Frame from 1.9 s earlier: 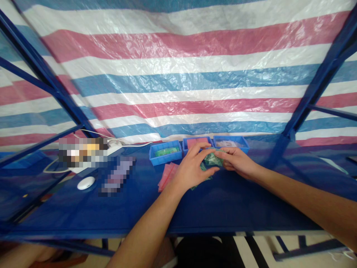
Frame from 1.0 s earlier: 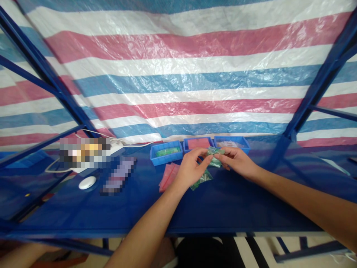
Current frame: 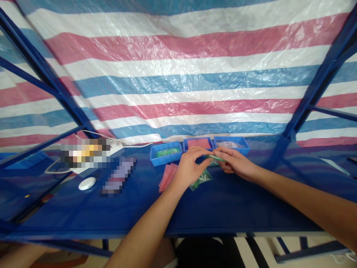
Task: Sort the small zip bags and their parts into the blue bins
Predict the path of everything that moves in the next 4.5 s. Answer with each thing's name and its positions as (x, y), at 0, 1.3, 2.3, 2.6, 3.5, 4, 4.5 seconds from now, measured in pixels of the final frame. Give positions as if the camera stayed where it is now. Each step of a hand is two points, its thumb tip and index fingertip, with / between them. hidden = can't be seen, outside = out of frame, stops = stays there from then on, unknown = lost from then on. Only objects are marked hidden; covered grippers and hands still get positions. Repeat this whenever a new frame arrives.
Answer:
green zip bag of small parts: (215, 158) (211, 152) (215, 158) (209, 153) (201, 148) (174, 146) (173, 147)
left hand: (213, 160)/(215, 155) (210, 156)/(206, 146) (213, 161)/(216, 157) (208, 154)/(206, 148) (198, 150)/(194, 143) (172, 146)/(172, 145) (175, 147)/(170, 151)
right hand: (217, 153)/(216, 156) (217, 155)/(222, 162) (217, 152)/(222, 162) (219, 150)/(218, 155) (216, 155)/(216, 158) (213, 175)/(209, 170) (214, 190)/(202, 175)

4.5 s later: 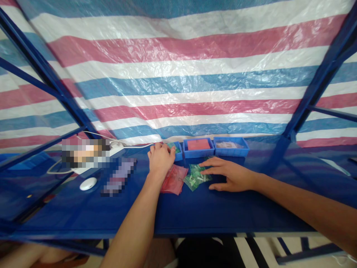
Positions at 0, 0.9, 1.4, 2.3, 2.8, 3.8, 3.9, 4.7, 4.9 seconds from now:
green zip bag of small parts: (199, 173) (197, 174) (201, 175) (205, 162) (206, 160) (211, 155) stops
left hand: (175, 148)/(170, 152) (187, 147)/(188, 146) (202, 157)/(206, 158) (209, 160)/(210, 158) (211, 163)/(209, 153) (211, 161)/(208, 152) (211, 161)/(208, 151) (207, 157)/(210, 156) (210, 159)/(210, 152)
right hand: (213, 190)/(201, 175) (211, 187)/(199, 175) (214, 179)/(206, 178) (213, 162)/(211, 157) (213, 161)/(212, 157) (213, 161)/(214, 156) (214, 159)/(213, 152) (215, 157)/(213, 158) (214, 160)/(214, 161)

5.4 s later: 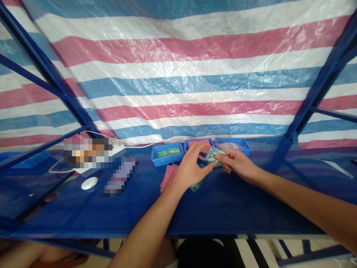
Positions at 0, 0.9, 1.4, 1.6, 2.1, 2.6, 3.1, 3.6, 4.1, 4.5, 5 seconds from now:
green zip bag of small parts: (214, 155) (213, 156) (212, 157) (212, 159) (217, 161) (215, 158) (213, 153) (215, 160) (210, 154) (213, 151) (183, 143)
left hand: (215, 164)/(213, 148) (211, 158)/(212, 152) (214, 160)/(211, 150) (215, 162)/(212, 150) (221, 176)/(223, 158) (212, 160)/(214, 158) (216, 162)/(211, 145) (213, 163)/(217, 158) (212, 157)/(210, 150) (213, 160)/(210, 141) (184, 148)/(185, 144)
right hand: (217, 157)/(220, 162) (219, 151)/(218, 156) (217, 158)/(216, 158) (217, 160)/(216, 159) (219, 155)/(215, 148) (220, 152)/(213, 154) (217, 157)/(222, 161) (218, 154)/(222, 161) (217, 159)/(218, 162) (219, 152)/(225, 159) (216, 156)/(215, 161)

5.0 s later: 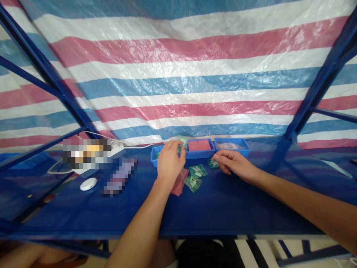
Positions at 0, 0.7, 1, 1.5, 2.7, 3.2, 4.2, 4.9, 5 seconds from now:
green zip bag of small parts: (182, 144) (168, 151) hidden hidden hidden hidden hidden hidden hidden
green zip bag of small parts: (198, 171) (198, 171) (198, 171) (201, 170) (208, 158) (216, 154) (216, 154) (211, 157) (212, 157)
left hand: (183, 148)/(184, 144) (170, 149)/(167, 148) (195, 153)/(197, 152) (204, 171)/(207, 166) (210, 162)/(210, 151) (215, 162)/(215, 156) (213, 162)/(213, 157) (212, 161)/(211, 157) (211, 160)/(209, 153)
right hand: (215, 156)/(215, 161) (211, 184)/(203, 173) (212, 184)/(200, 177) (211, 183)/(206, 180) (214, 165)/(216, 159) (216, 157)/(222, 155) (217, 156)/(221, 153) (215, 161)/(216, 158) (215, 160)/(218, 157)

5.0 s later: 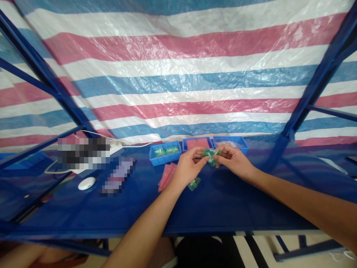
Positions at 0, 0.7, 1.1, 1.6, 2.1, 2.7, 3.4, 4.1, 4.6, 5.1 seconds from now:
green zip bag of small parts: (211, 155) (207, 154) (208, 155) (209, 154) (202, 151) (172, 149) (170, 149) hidden hidden hidden
green zip bag of small parts: (194, 183) (194, 183) (194, 183) (194, 183) (194, 183) (194, 179) (193, 172) (190, 172) (189, 172) (196, 175)
pink zip bag of small parts: (168, 175) (168, 175) (168, 175) (168, 175) (168, 175) (168, 175) (168, 175) (162, 156) (161, 159) (167, 163)
left hand: (210, 158)/(208, 151) (205, 157)/(211, 153) (209, 160)/(211, 148) (204, 156)/(204, 147) (196, 151)/(198, 152) (168, 150)/(173, 147) (170, 148)/(172, 148) (181, 172)/(187, 167) (177, 171)/(184, 168) (185, 154)/(186, 144)
right hand: (214, 158)/(217, 155) (213, 159)/(212, 152) (214, 158)/(212, 152) (213, 156)/(214, 152) (213, 159)/(212, 152) (207, 200)/(197, 191) (198, 203)/(184, 187) (193, 190)/(177, 177) (198, 184)/(185, 168) (191, 165)/(191, 162)

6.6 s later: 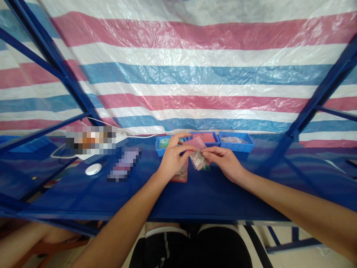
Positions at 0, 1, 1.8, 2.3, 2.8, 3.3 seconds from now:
pink zip bag of small parts: (197, 151) (198, 151) (199, 152) (204, 152) (202, 151) (205, 153)
left hand: (192, 151)/(198, 150) (199, 154)/(199, 152) (198, 154)/(197, 150) (206, 163)/(204, 154) (201, 155)/(203, 152) (200, 155)/(204, 146)
right hand: (205, 155)/(203, 153) (205, 153)/(205, 151) (204, 155)/(202, 154) (206, 155)/(204, 153) (206, 154)/(206, 144) (208, 149)/(212, 151)

